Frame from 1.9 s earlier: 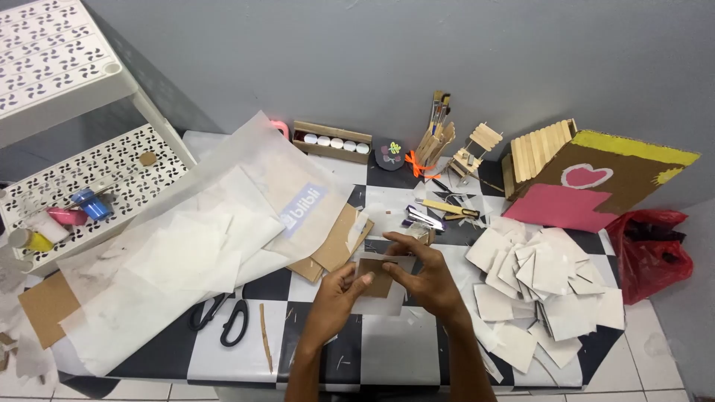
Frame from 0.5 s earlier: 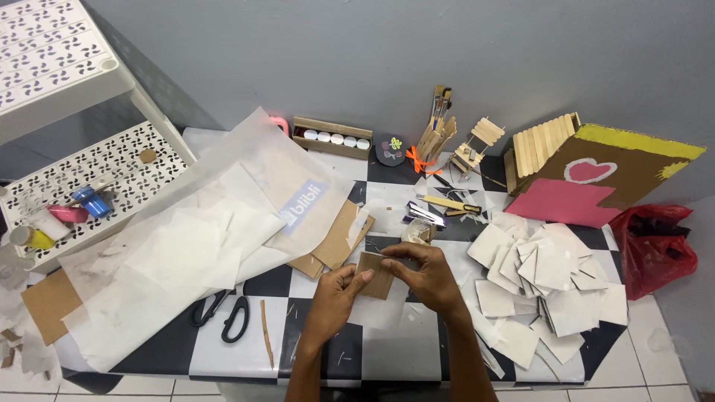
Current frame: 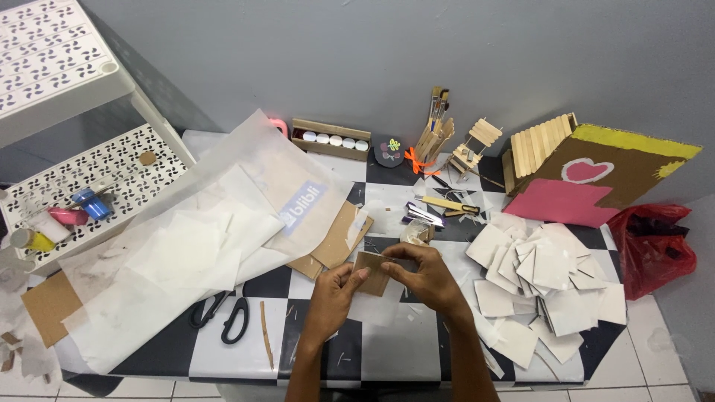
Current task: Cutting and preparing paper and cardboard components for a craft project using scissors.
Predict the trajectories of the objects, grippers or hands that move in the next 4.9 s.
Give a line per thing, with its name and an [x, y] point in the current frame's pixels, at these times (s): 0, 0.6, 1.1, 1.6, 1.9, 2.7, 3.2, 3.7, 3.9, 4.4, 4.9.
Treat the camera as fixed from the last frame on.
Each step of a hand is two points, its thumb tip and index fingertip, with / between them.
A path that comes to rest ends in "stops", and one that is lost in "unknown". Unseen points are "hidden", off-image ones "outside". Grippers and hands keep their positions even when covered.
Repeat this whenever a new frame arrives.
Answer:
paper-covered cardboard square: [372, 274] [366, 253] [364, 255] [318, 235] [294, 224] [326, 176] [329, 221] [328, 224] [336, 227] [347, 230] [345, 231]
black-handled scissors: [227, 303] [227, 303] [227, 303] [227, 303] [227, 303] [317, 308] [326, 314] [391, 290] [383, 296] [377, 280] [375, 280]
left hand: [368, 269]/[357, 290] [354, 267]/[328, 231] [362, 277]/[363, 257] [317, 262]/[311, 243] [298, 249]/[292, 230] [321, 189]/[320, 171] [337, 237]/[327, 221] [337, 239]/[330, 224] [345, 242]/[337, 227] [354, 245]/[347, 228] [363, 244]/[347, 230]
right hand: [382, 267]/[379, 257] [378, 270]/[377, 276] [374, 273]/[377, 282] [332, 286]/[330, 275] [256, 343]/[256, 337] [310, 323]/[314, 301] [314, 336]/[319, 319] [388, 334]/[388, 295] [375, 334]/[379, 294] [369, 310]/[373, 279] [365, 307]/[370, 280]

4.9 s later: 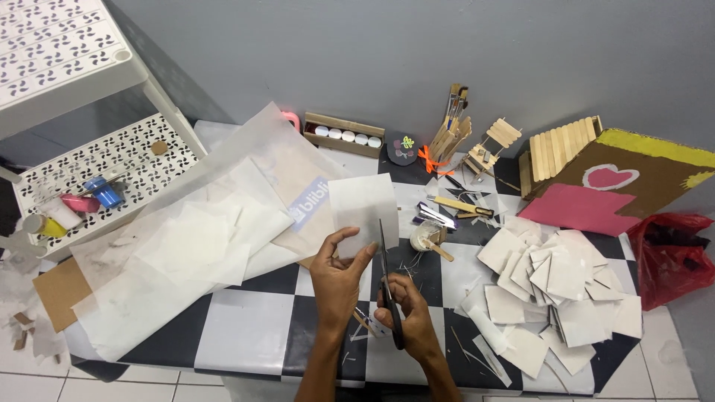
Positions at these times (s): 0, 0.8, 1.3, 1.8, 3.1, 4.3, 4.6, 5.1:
paper-covered cardboard square: [357, 232] [363, 236] [366, 238] [368, 242] [359, 251] [374, 248] [375, 241] [334, 223]
black-handled scissors: [388, 285] [392, 281] [393, 277] [392, 271] [440, 250] [417, 232] [414, 228] [394, 294]
left hand: [376, 246]/[359, 231] [377, 249]/[365, 234] [383, 248]/[371, 233] [382, 253]/[373, 238] [356, 275]/[360, 253] [353, 251]/[368, 236] [371, 248]/[362, 236] [343, 221]/[329, 216]
right hand: [374, 310]/[380, 282] [374, 305]/[382, 283] [372, 295]/[381, 278] [373, 289]/[381, 270] [399, 270]/[426, 229] [384, 246]/[406, 227] [385, 243]/[403, 226] [382, 319]/[382, 296]

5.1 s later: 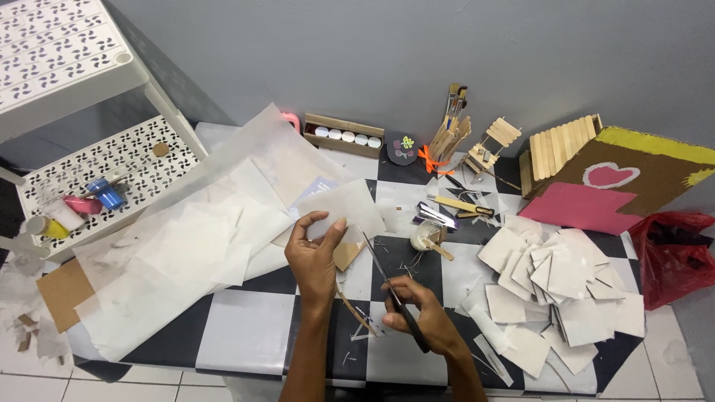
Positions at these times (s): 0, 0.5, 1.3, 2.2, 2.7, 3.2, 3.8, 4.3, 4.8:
paper-covered cardboard square: [333, 221] [331, 224] [346, 235] [346, 234] [349, 238] [351, 241] stops
black-handled scissors: [392, 291] [390, 293] [380, 282] [378, 278] [379, 275] [378, 271] [382, 266] [382, 267] [385, 271]
left hand: [342, 220]/[327, 214] [341, 226]/[327, 222] [358, 242]/[346, 237] [357, 241]/[346, 237] [361, 244]/[351, 239] [363, 249]/[354, 244] [369, 253]/[359, 247] stops
right hand: [381, 317]/[381, 295] [381, 319]/[381, 298] [365, 301]/[368, 285] [363, 297]/[367, 281] [363, 292]/[367, 277] [363, 290]/[367, 273] [370, 286]/[370, 269] [370, 287]/[371, 269] [366, 284]/[376, 265]

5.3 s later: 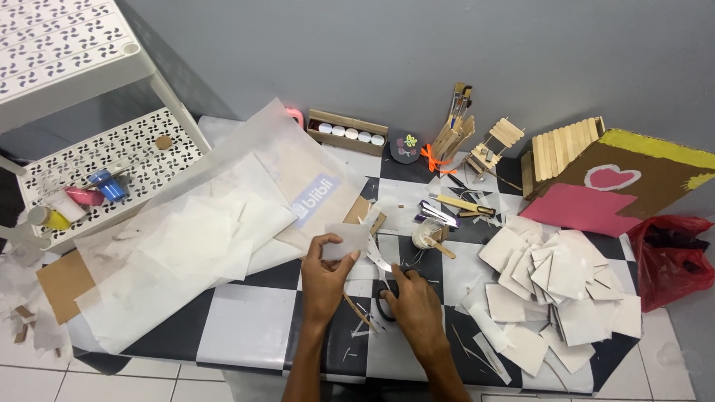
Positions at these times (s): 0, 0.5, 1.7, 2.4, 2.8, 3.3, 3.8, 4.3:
paper-covered cardboard square: [346, 241] [370, 266] [411, 224] [409, 226] [407, 226] [392, 228] [386, 259] [386, 261]
wooden glue stick: [442, 248] [442, 248] [440, 244] [439, 246] [444, 247] [463, 242] [429, 255] [428, 252]
small translucent paper piece: hidden [379, 272] [395, 283] stops
left hand: [358, 253]/[343, 243] [378, 282]/[363, 253] [421, 225]/[419, 211] [422, 229]/[418, 216] [421, 224]/[417, 213] [396, 213]/[400, 206] [394, 250]/[396, 241] [394, 253]/[397, 248]
right hand: [384, 293]/[395, 263] [380, 269]/[385, 261] [445, 244]/[443, 248] [440, 247]/[439, 249] [453, 252]/[447, 255] [480, 265]/[477, 258] [453, 269]/[450, 259] [453, 267]/[448, 256]

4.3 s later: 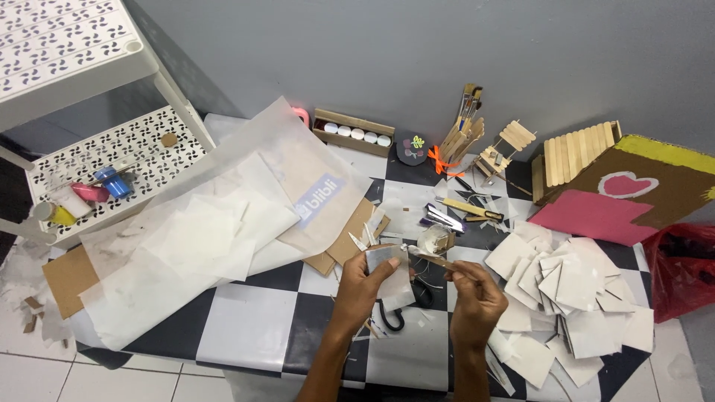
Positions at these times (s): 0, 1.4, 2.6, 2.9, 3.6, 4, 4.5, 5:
paper-covered cardboard square: [388, 266] [366, 255] [367, 258] [367, 258] [368, 259] [367, 260] [361, 254] [358, 254]
wooden glue stick: [431, 259] [421, 264] [431, 259] [421, 268] [419, 268] [418, 267] [415, 272] [408, 272]
left hand: [397, 259]/[400, 253] [381, 255]/[373, 252] [372, 256]/[364, 243] [371, 256]/[361, 244] [373, 258]/[362, 249] [373, 258]/[362, 248] [368, 259]/[351, 248] [366, 259]/[351, 243]
right hand: [457, 274]/[453, 263] [446, 276]/[440, 269] [448, 273]/[448, 264] [441, 281]/[437, 272] [439, 280]/[435, 272] [440, 280]/[435, 272] [440, 281]/[432, 273] [433, 280]/[424, 272]

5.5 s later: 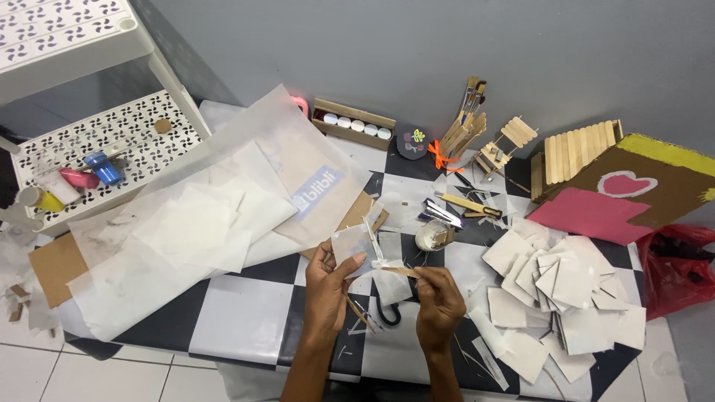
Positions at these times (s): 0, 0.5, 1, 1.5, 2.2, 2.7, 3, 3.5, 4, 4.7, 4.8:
paper-covered cardboard square: [354, 250] [360, 251] [359, 247] [360, 245] [375, 240] [380, 235] [375, 229] [375, 233] stops
wooden glue stick: [400, 270] [446, 253] stops
small translucent paper piece: [392, 284] [392, 284] [392, 284] [391, 278] [380, 242] [382, 235] [376, 228] [376, 232] stops
left hand: [361, 256]/[346, 236] [360, 253]/[349, 241] [356, 250]/[348, 239] [356, 247]/[348, 238] [368, 240]/[364, 231] [379, 231]/[376, 221] [369, 225]/[371, 214] [367, 231]/[370, 220] stops
right hand: [423, 279]/[416, 270] [464, 267]/[460, 256] [438, 247]/[433, 241] [393, 274]/[404, 267] [392, 236]/[394, 233] [389, 227]/[400, 221] [380, 220]/[393, 210] [379, 225]/[393, 215] stops

